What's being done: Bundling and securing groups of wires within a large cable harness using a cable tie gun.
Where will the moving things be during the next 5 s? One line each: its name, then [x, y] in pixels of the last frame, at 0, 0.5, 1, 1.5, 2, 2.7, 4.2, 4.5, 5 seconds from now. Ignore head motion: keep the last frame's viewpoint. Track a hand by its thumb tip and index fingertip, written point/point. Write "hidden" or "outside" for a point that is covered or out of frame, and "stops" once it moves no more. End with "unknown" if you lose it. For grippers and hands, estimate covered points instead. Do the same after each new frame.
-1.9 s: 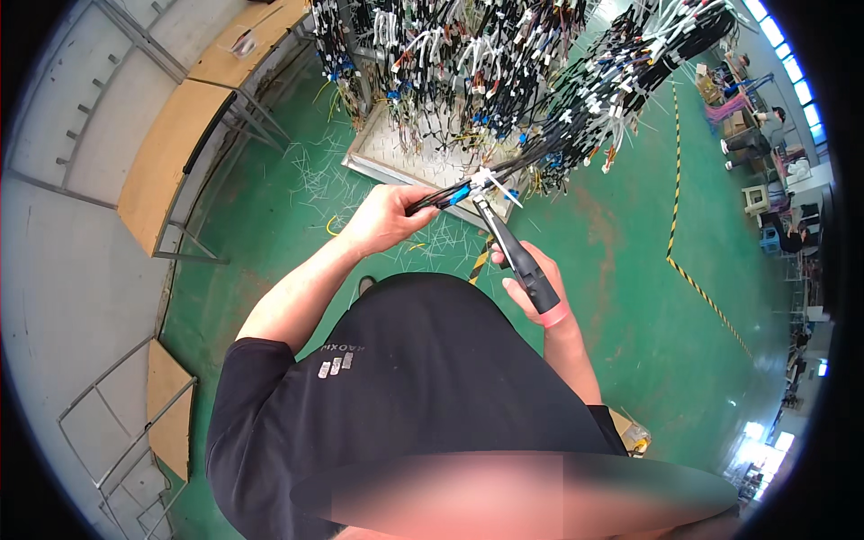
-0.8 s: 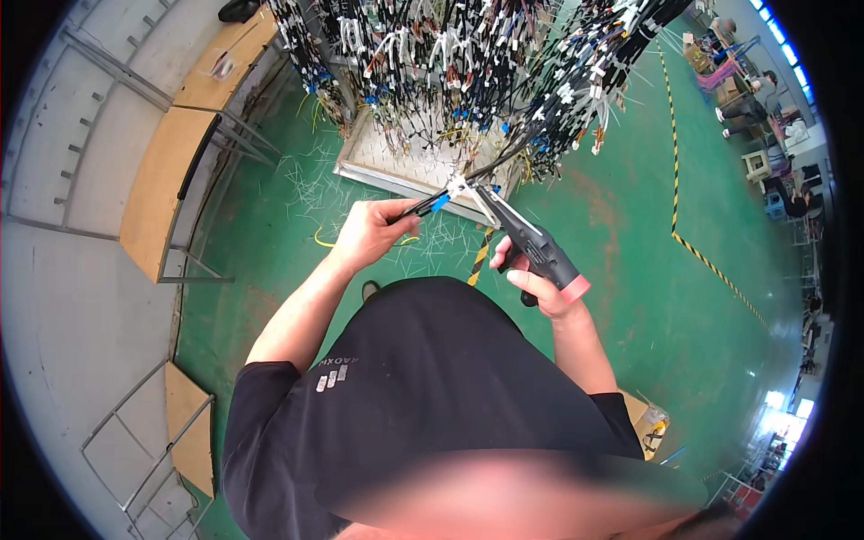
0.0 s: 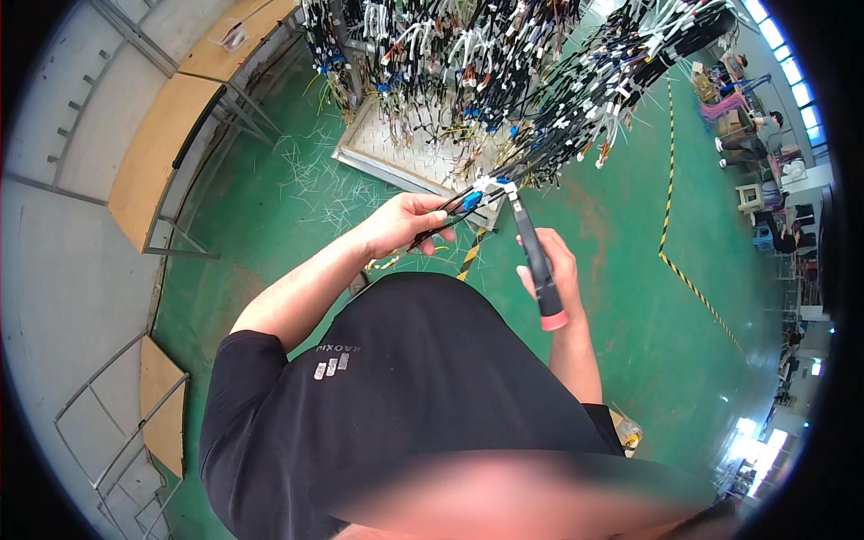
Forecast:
black cable tie gun with red cap: [537, 265] [561, 252] [551, 254] [571, 253] [557, 259] [531, 274] [510, 251] [487, 263] [545, 242]
black wire harness with blue connectors and yellow-green leads: [467, 201] [477, 202] [475, 193] [467, 191] [469, 193] [467, 197] [459, 163] stops
left hand: [445, 219]/[459, 207] [458, 215]/[464, 221] [457, 219]/[446, 217] [451, 213]/[447, 207] [450, 215]/[443, 206] [451, 220]/[445, 209] [443, 193]/[430, 209] [463, 226]/[449, 201] [435, 178]/[438, 201]
right hand: [520, 264]/[526, 238] [534, 274]/[531, 238] [531, 280]/[526, 245] [547, 278]/[540, 243] [533, 282]/[525, 249] [510, 278]/[524, 271] [527, 242]/[528, 223] [502, 252]/[500, 234] [519, 246]/[520, 217]

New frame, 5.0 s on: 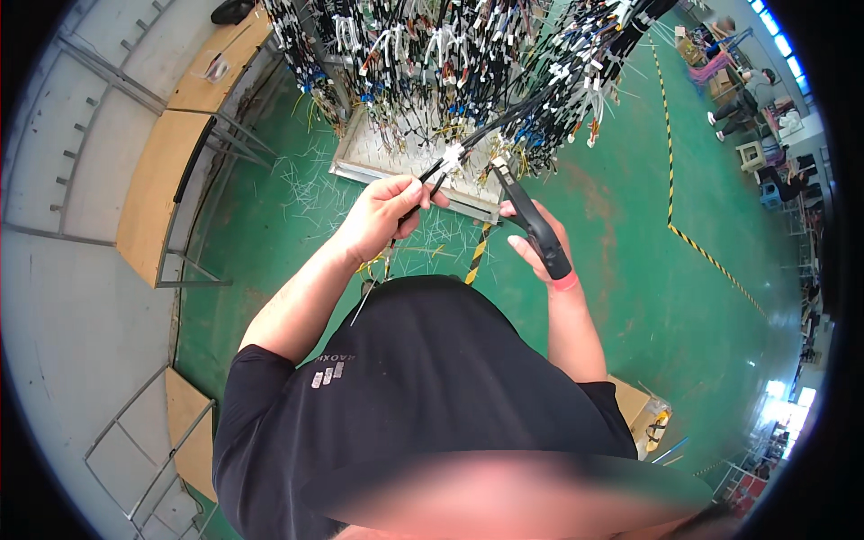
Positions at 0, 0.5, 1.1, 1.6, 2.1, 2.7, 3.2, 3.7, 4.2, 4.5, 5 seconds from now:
black cable tie gun with red cap: [539, 229] [519, 224] [522, 227] [521, 241] [520, 227] [474, 182] [454, 141] [413, 223] [471, 213] [481, 232] [498, 250]
black wire harness with blue connectors and yellow-green leads: [443, 165] [448, 170] [454, 169] [449, 168] [448, 165] [406, 186] [377, 176] [343, 171] [363, 168] [389, 176] [417, 177]
left hand: [418, 181]/[424, 204] [421, 181]/[424, 212] [431, 190]/[435, 217] [428, 197]/[422, 210] [423, 192]/[420, 204] [380, 172]/[387, 171] [382, 238]/[385, 223] [359, 190]/[356, 177] [348, 198]/[348, 206] [377, 211]/[373, 213] [400, 209]/[387, 212]
right hand: [513, 238]/[511, 208] [492, 234]/[487, 201] [496, 240]/[489, 207] [497, 242]/[508, 234] [491, 235]/[502, 228] [441, 219]/[431, 186] [409, 182]/[401, 143] [414, 217]/[401, 197] [452, 236]/[438, 202] [465, 256]/[450, 227] [481, 271]/[469, 240]

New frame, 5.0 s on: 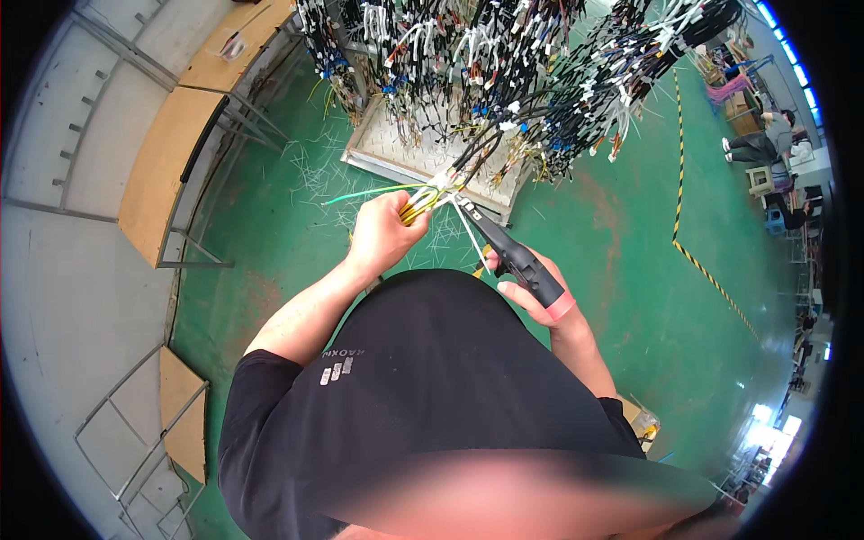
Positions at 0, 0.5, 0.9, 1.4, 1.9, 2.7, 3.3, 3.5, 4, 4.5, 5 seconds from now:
black cable tie gun with red cap: [522, 266] [498, 270] [500, 270] [509, 257] [514, 249] [482, 233] [485, 239] [487, 238] [478, 250] [494, 263] [545, 251]
black wire harness with blue connectors and yellow-green leads: [444, 182] [443, 183] [443, 180] [433, 167] [428, 172] [414, 153] [409, 152] [410, 154] [415, 159] [435, 175] [435, 175]
left hand: [425, 214]/[410, 216] [430, 212]/[412, 216] [424, 210]/[411, 216] [405, 187]/[408, 209] [422, 213]/[412, 213] [389, 181]/[386, 209] [384, 182]/[382, 216] [383, 185]/[380, 220] [385, 197]/[382, 230] [407, 208]/[405, 233] [410, 197]/[407, 200]
right hand: [505, 285]/[495, 253] [489, 276]/[486, 251] [479, 271]/[493, 262] [497, 263]/[496, 236] [495, 264]/[486, 233] [451, 246]/[442, 210] [450, 250]/[446, 206] [456, 253]/[445, 210] [453, 254]/[451, 220] [477, 261]/[486, 248] [527, 248]/[533, 226]

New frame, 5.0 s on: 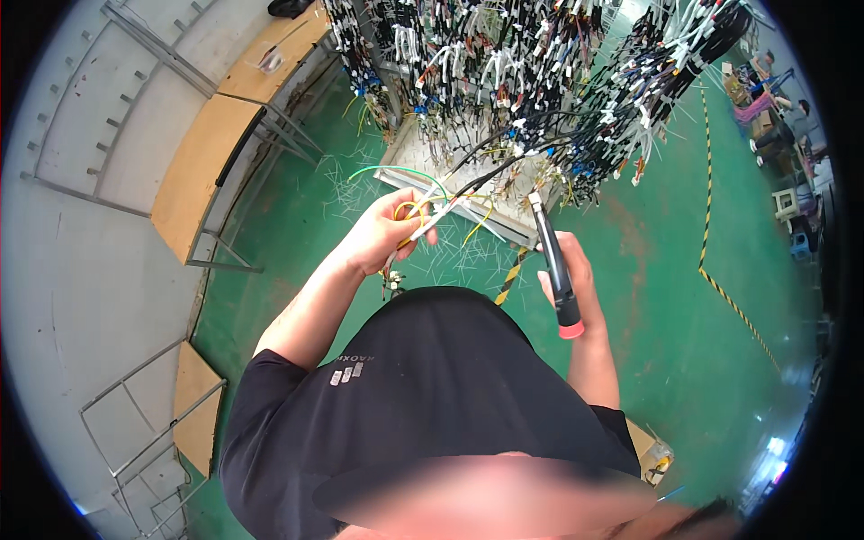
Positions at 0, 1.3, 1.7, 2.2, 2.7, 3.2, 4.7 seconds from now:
black cable tie gun with red cap: [558, 270] [557, 253] [552, 255] [552, 254] [545, 257] [593, 247] [518, 285]
black wire harness with blue connectors and yellow-green leads: [452, 193] [475, 212] [477, 223] [472, 221] [473, 218] [467, 199] [461, 180]
left hand: [429, 212]/[425, 215] [445, 226]/[448, 233] [448, 228]/[449, 241] [450, 245]/[451, 241] [451, 242]/[444, 248] [440, 235]/[446, 214] [433, 212]/[438, 192]
right hand: [540, 267]/[547, 245] [542, 279]/[529, 254] [539, 288]/[518, 261] [535, 281]/[522, 255] [539, 299]/[507, 274] [562, 280]/[547, 246] [512, 284]/[518, 261]

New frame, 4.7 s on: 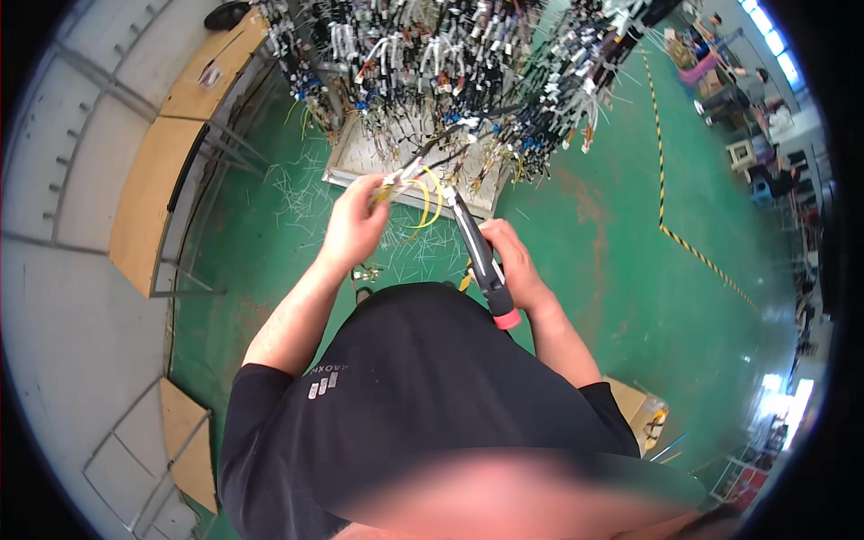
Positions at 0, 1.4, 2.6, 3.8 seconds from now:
black cable tie gun with red cap: [483, 265] [557, 250] [594, 216] [654, 178]
black wire harness with blue connectors and yellow-green leads: [412, 169] [425, 162] [525, 130] hidden
black wire harness with long white cable ties: hidden [595, 66] [595, 66] [607, 111]
left hand: [388, 204]/[390, 184] [387, 211]/[374, 210] [516, 184]/[516, 171] [642, 141]/[622, 117]
right hand: [477, 265]/[480, 241] [539, 266]/[543, 247] [579, 222]/[582, 214] [641, 188]/[642, 170]

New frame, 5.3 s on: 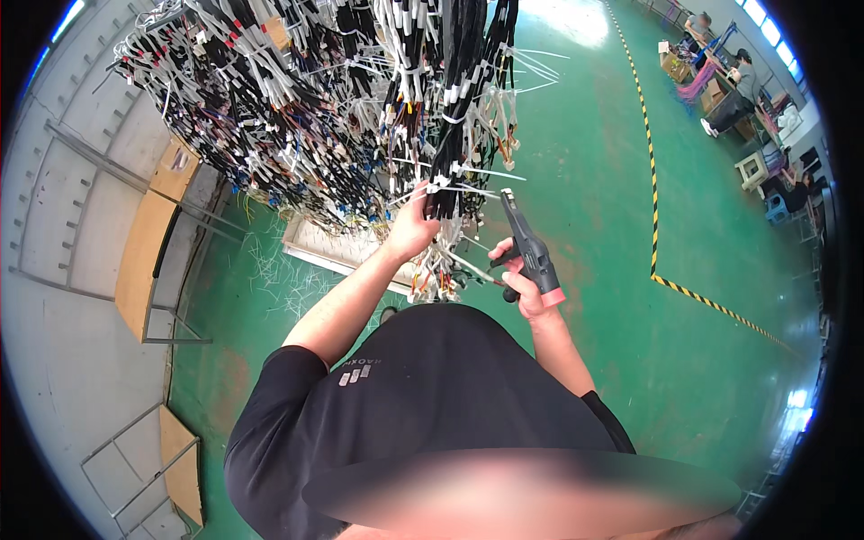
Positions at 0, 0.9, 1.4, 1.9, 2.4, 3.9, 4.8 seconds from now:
black cable tie gun with red cap: [532, 252] [540, 236] [514, 224] [548, 228] [524, 248] [558, 237] [512, 228]
black wire harness with long white cable ties: [443, 189] [450, 193] [456, 196] [482, 192] [461, 201] [417, 197] [440, 199]
left hand: [435, 221]/[432, 182] [452, 236]/[457, 196] [449, 214]/[453, 200] [413, 192]/[409, 190] [468, 246]/[454, 232] [406, 227]/[417, 229] [406, 238]/[427, 208]
right hand: [506, 276]/[506, 243] [505, 260]/[505, 227] [486, 248]/[483, 213] [516, 250]/[513, 213] [488, 269]/[494, 231] [536, 262]/[524, 226] [498, 253]/[473, 218]

